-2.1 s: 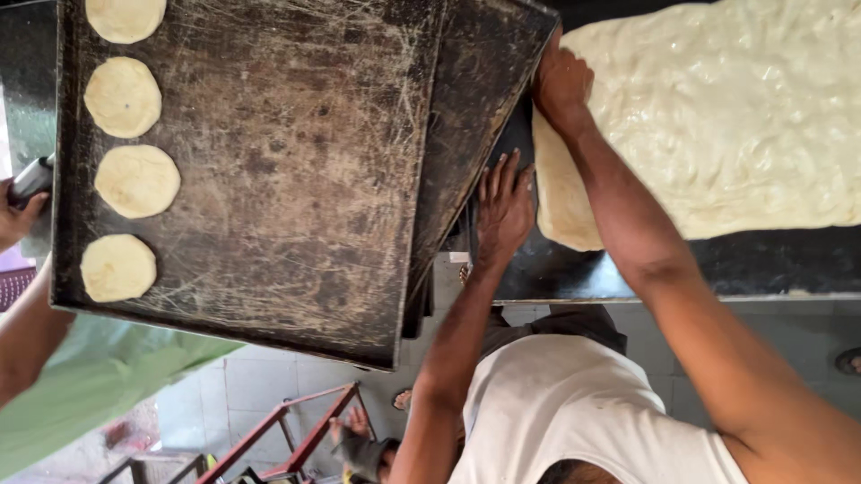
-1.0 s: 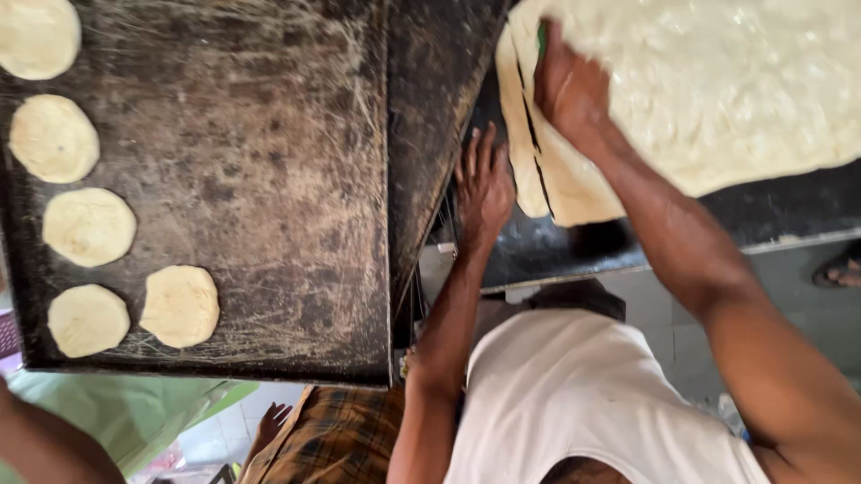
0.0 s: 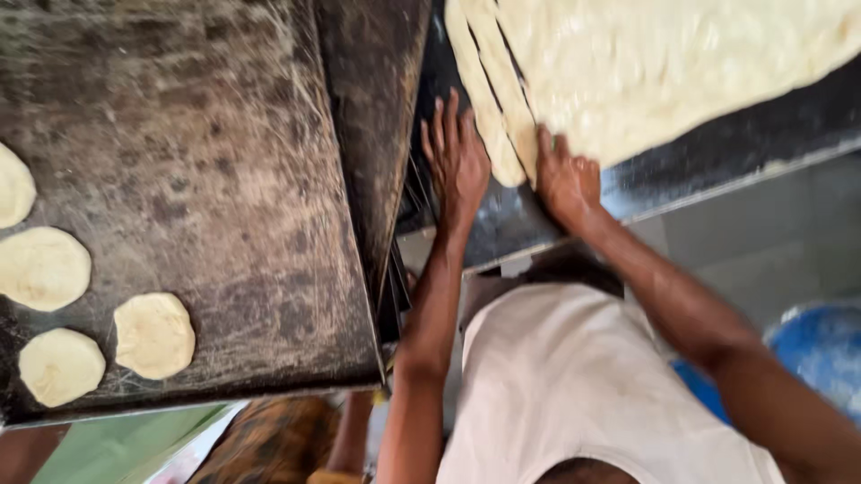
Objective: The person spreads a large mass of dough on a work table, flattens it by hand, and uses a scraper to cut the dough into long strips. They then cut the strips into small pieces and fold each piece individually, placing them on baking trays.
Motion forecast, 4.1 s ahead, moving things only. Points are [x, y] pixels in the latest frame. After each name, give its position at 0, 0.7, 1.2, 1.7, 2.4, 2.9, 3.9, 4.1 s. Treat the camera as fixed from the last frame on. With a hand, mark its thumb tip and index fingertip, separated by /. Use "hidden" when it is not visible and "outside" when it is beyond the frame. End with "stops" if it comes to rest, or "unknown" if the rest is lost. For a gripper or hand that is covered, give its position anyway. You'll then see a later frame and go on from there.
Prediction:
left hand: [474, 125]/[470, 103] [489, 119]/[484, 99] [472, 110]/[466, 94] [478, 107]/[474, 95] [475, 104]/[472, 89] [474, 111]/[473, 100] [473, 93]/[473, 82] [477, 97]/[477, 89]
right hand: [546, 153]/[548, 117] [554, 20]/outside [556, 109]/[550, 78] outside [580, 95]/[576, 68] outside outside outside

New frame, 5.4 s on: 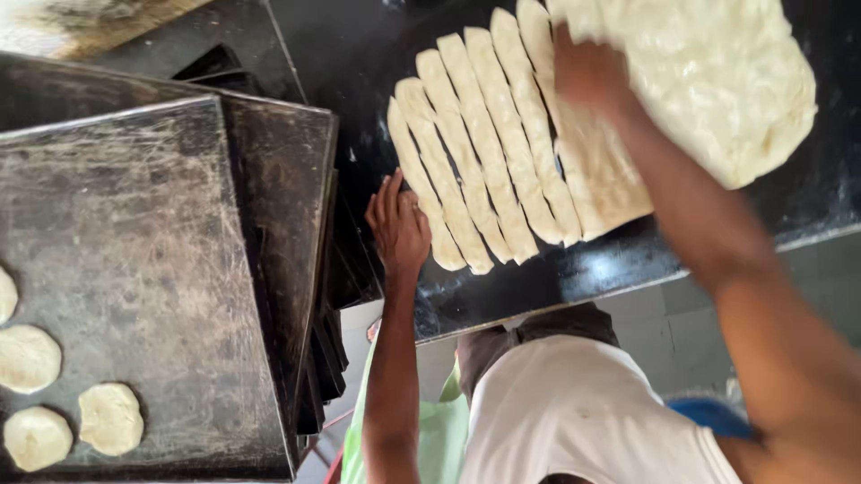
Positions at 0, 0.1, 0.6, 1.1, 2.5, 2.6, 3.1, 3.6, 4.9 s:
green-handled dough scraper: hidden hidden [591, 139] hidden [623, 35] [629, 110] hidden hidden hidden
left hand: [416, 200]/[415, 193] [413, 201]/[412, 193] [408, 195]/[408, 189] [412, 192]/[413, 188] [408, 175]/[409, 171] [407, 182]/[409, 180] [407, 180]/[409, 177] [408, 172]/[411, 170] [411, 170]/[411, 168]
right hand: [567, 55]/[568, 20] [563, 83]/[564, 45] [583, 149]/[580, 115] unknown

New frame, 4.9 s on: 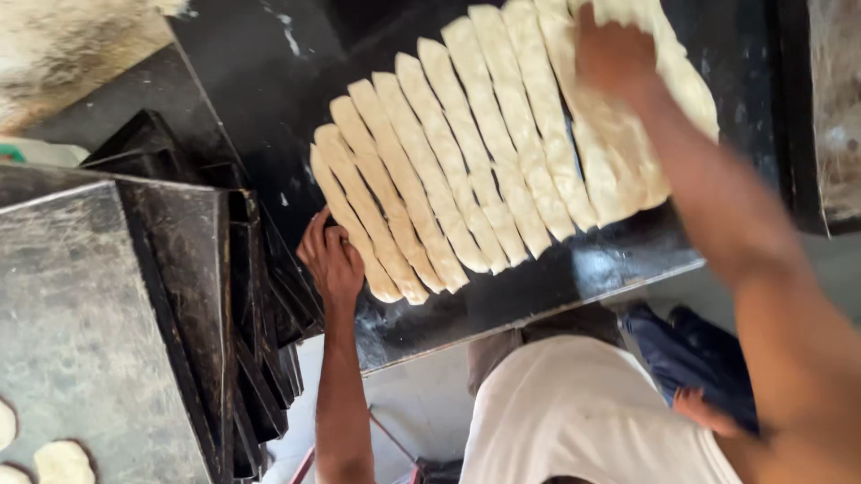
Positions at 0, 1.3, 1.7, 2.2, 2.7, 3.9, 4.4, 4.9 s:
green-handled dough scraper: hidden hidden hidden hidden [632, 3] hidden [675, 40] hidden
right hand: [588, 34]/[592, 20] [587, 5]/outside [581, 66]/[584, 30] [613, 33]/[617, 13] outside outside [647, 55]/[669, 13] [494, 204]/[485, 156]

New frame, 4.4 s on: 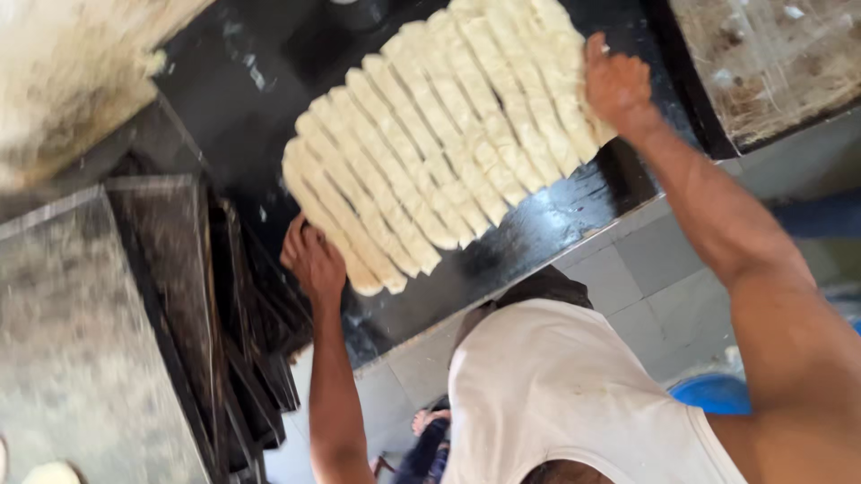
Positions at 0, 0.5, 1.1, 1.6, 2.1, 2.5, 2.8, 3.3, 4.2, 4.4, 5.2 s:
green-handled dough scraper: [601, 50] hidden hidden [494, 70] stops
long dough strip: [400, 175] [400, 175] [400, 175] [400, 175] [400, 175] [422, 195] [495, 195] [480, 191] [520, 213] [519, 208] [554, 194]
left hand: [322, 235]/[320, 234] [325, 243]/[324, 241] [336, 237]/[335, 235] [333, 236]/[330, 231] [331, 252]/[329, 245] [385, 232]/[333, 217] [447, 220]/[396, 189] [430, 197]/[389, 180] [466, 264]/[449, 234] [467, 245]/[464, 220] [563, 238]/[534, 190]
right hand: [585, 67]/[598, 31] [461, 203]/[448, 159] [464, 321]/[464, 289] [485, 194]/[502, 190] [354, 150]/[341, 117] [432, 204]/[406, 165] [518, 229]/[482, 195] [509, 201]/[482, 180] [544, 227]/[526, 195] [514, 222]/[504, 215] [655, 163]/[642, 151]

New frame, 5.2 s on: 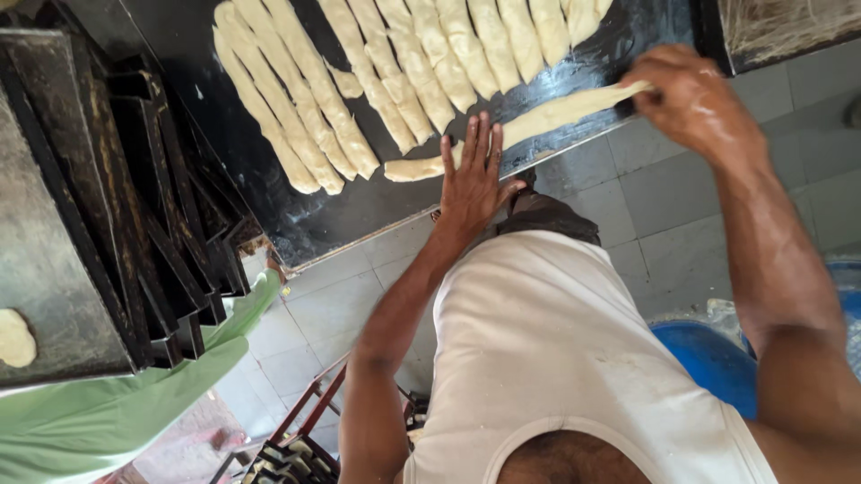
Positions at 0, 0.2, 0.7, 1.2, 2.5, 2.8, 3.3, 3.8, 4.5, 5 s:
green-handled dough scraper: outside outside outside hidden hidden hidden [394, 189] [443, 158] [516, 105] [529, 100]
long dough strip: [522, 128] [537, 124] [523, 123] [505, 113] [489, 174] [476, 158] [482, 137] [499, 143] stops
small dough piece: hidden hidden hidden hidden hidden hidden [355, 223] [327, 229] [336, 252] [349, 245]
left hand: [526, 179]/[497, 122] [533, 150]/[518, 114] [470, 166]/[464, 142] [416, 202]/[404, 182] [361, 251]/[337, 222] [360, 242]/[332, 215] [364, 230]/[346, 214] [329, 240]/[313, 216] [338, 257]/[336, 235] [357, 247]/[353, 225]
right hand: [636, 98]/[624, 81] [631, 123]/[656, 47] [524, 184]/[537, 99] [445, 218]/[448, 146] [348, 82]/[347, 12] [361, 126]/[361, 72] [367, 221]/[364, 197] [402, 192]/[405, 168] [468, 142]/[472, 106] [485, 128]/[489, 95]

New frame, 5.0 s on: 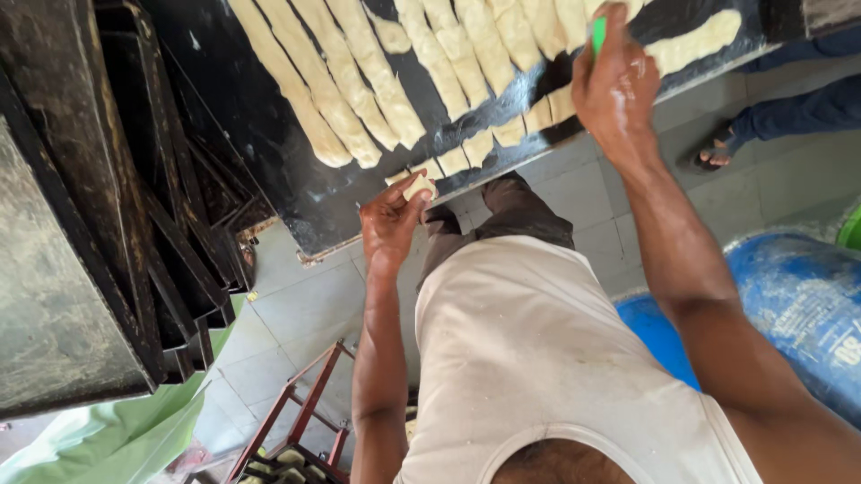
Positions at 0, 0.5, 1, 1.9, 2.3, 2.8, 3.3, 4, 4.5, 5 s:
green-handled dough scraper: [599, 36] [668, 11] outside hidden hidden hidden hidden outside stops
small dough piece: [420, 188] [459, 141] [454, 125] [495, 80] [523, 68] [494, 91] [471, 114] [659, 6] hidden hidden
small dough piece: hidden hidden hidden outside [685, 61] [525, 90] [478, 110] [668, 11] hidden hidden
left hand: [431, 190]/[422, 166] [475, 145]/[461, 123] [465, 131]/[453, 108] [505, 86]/[494, 60] [527, 75]/[519, 56] [501, 107]/[511, 68] [473, 128]/[466, 92] [628, 18]/outside outside [672, 66]/[697, 20]
right hand: [580, 52]/[596, 11] [648, 20]/outside outside outside [694, 73]/[690, 53] [522, 115]/[512, 90] [483, 122]/[472, 109] [669, 22]/outside unknown

